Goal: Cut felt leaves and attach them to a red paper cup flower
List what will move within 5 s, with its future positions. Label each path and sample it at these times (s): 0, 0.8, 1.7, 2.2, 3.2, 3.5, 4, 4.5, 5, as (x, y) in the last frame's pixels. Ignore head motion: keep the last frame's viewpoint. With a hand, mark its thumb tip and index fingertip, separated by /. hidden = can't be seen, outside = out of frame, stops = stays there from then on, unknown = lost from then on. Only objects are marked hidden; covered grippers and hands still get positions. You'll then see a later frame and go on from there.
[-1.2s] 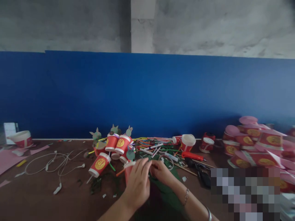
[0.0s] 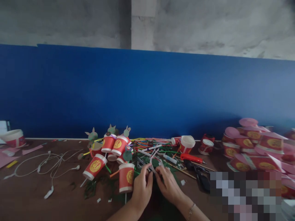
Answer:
thin white tape roll: (156, 164) (158, 165) (158, 166) hidden hidden hidden hidden (170, 164) (170, 164)
left hand: (151, 173)/(152, 165) (151, 171)/(152, 171) (152, 175)/(154, 174) (152, 175)/(155, 175) (150, 170)/(154, 173) (149, 170)/(154, 175) (146, 172)/(154, 173) (139, 164)/(146, 164) (140, 164)/(148, 165)
right hand: (157, 174)/(155, 175) (157, 172)/(154, 173) (158, 174)/(154, 175) (155, 172)/(154, 180) (159, 174)/(156, 171) (159, 173)/(158, 175) (160, 175)/(158, 176) (156, 178)/(155, 180) (153, 183)/(151, 185)

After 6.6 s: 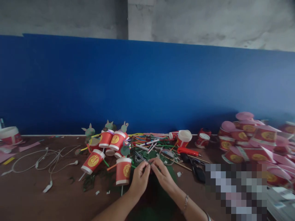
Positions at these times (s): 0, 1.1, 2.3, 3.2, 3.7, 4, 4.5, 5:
thin white tape roll: (167, 158) (167, 158) (167, 158) (165, 158) (163, 163) (163, 163) hidden hidden
small gray-blue glue tube: (168, 153) (168, 153) (168, 153) (168, 153) (163, 153) (164, 153) (152, 165) (154, 164)
left hand: (150, 165)/(150, 172) (149, 166)/(151, 170) (148, 165)/(149, 168) (146, 167)/(148, 168) (146, 165)/(147, 166) stops
right hand: (152, 164)/(152, 170) (152, 166)/(150, 168) (157, 162)/(157, 166) (167, 154)/(164, 151) (166, 153)/(166, 153) (165, 154)/(165, 152) (153, 165)/(150, 162) (154, 163)/(152, 161)

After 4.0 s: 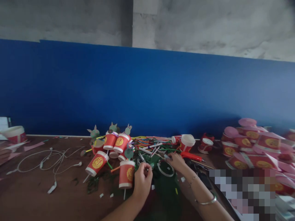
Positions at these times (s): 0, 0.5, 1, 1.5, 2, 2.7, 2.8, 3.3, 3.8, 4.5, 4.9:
red paper cup with green felt top and straws: (127, 175) (127, 175) (127, 175) (127, 175) (127, 175) (127, 175) (129, 178) (134, 161) (136, 163) (138, 164) (140, 165)
small gray-blue glue tube: (168, 158) (157, 168) (159, 168) hidden hidden hidden (171, 167) stops
small green felt leaf: hidden (151, 167) (151, 167) (155, 163) (156, 163) (153, 166) (153, 166) (151, 152) stops
left hand: (150, 168)/(151, 170) (149, 168)/(150, 168) (150, 168)/(151, 169) (150, 171)/(153, 173) (151, 166)/(153, 163) (131, 175)/(129, 171) (133, 177)/(129, 171) (139, 162)/(132, 157) (140, 166)/(135, 161) (142, 167)/(138, 161) (145, 168)/(142, 162)
right hand: (168, 158)/(168, 157) (157, 169)/(154, 166) (158, 167)/(156, 165) (158, 162)/(158, 166) (158, 162)/(158, 165) (155, 165)/(157, 167) (155, 165)/(157, 168) (153, 151)/(153, 153) (152, 154)/(153, 156) (152, 154)/(154, 156) (153, 153)/(156, 155)

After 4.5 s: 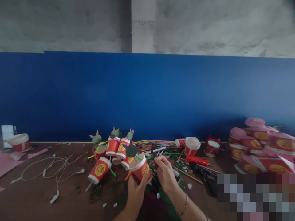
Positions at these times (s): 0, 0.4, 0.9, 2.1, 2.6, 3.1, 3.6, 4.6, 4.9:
red paper cup with green felt top and straws: (141, 169) (144, 171) (145, 172) (143, 170) (144, 171) (145, 172) (144, 171) (146, 172) (146, 173)
left hand: (145, 173)/(141, 166) (149, 175)/(145, 168) (150, 177)/(147, 169) (149, 175)/(145, 167) (150, 177)/(146, 169) (151, 179)/(146, 171) (150, 178)/(146, 171) (150, 179)/(146, 170) (151, 180)/(148, 171)
right hand: (156, 159)/(158, 162) (157, 158)/(160, 161) (157, 157)/(157, 154) (157, 156)/(159, 158) (157, 156)/(160, 158) (157, 155)/(162, 155) (156, 156)/(159, 151) (155, 157)/(162, 167) (157, 157)/(164, 169)

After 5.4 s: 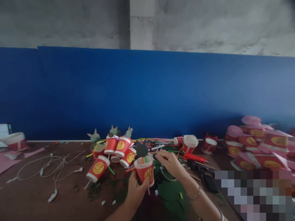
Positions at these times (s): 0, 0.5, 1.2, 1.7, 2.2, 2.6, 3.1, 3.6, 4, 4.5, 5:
red paper cup with green felt top and straws: (145, 169) (144, 170) (146, 175) (141, 170) (142, 170) (142, 170) (148, 175) (147, 174) (146, 174) (149, 178) (148, 176)
left hand: (148, 176)/(144, 167) (148, 176)/(143, 166) (153, 182)/(148, 172) (145, 172)/(142, 166) (147, 173)/(143, 166) (147, 173)/(142, 166) (151, 180)/(146, 166) (151, 179)/(145, 165) (150, 180)/(145, 166) (152, 184)/(150, 166) (152, 181)/(148, 165)
right hand: (156, 155)/(157, 163) (156, 154)/(157, 159) (154, 158)/(157, 164) (152, 157)/(156, 165) (151, 162)/(152, 163) (152, 158)/(154, 163) (161, 168)/(163, 172) (160, 166)/(162, 169) (155, 156)/(161, 163) (157, 164)/(163, 168) (157, 163)/(161, 167)

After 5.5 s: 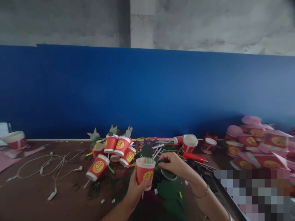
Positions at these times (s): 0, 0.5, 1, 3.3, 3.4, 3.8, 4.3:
red paper cup with green felt top and straws: (145, 173) (147, 175) (145, 173) (141, 171) (142, 170) (137, 169) (137, 169)
small gray-blue glue tube: hidden hidden hidden (169, 167) (169, 167) (167, 165) (164, 163)
left hand: (149, 177)/(145, 165) (151, 180)/(146, 166) (149, 176)/(145, 164) (139, 170)/(137, 165) (137, 171)/(135, 171) (155, 181)/(156, 163) (156, 187)/(163, 186)
right hand: (159, 165)/(160, 166) (162, 167)/(165, 171) (161, 166)/(162, 167) (146, 205)/(142, 205) (147, 201)/(143, 201) (158, 175)/(156, 175) (169, 165)/(167, 165)

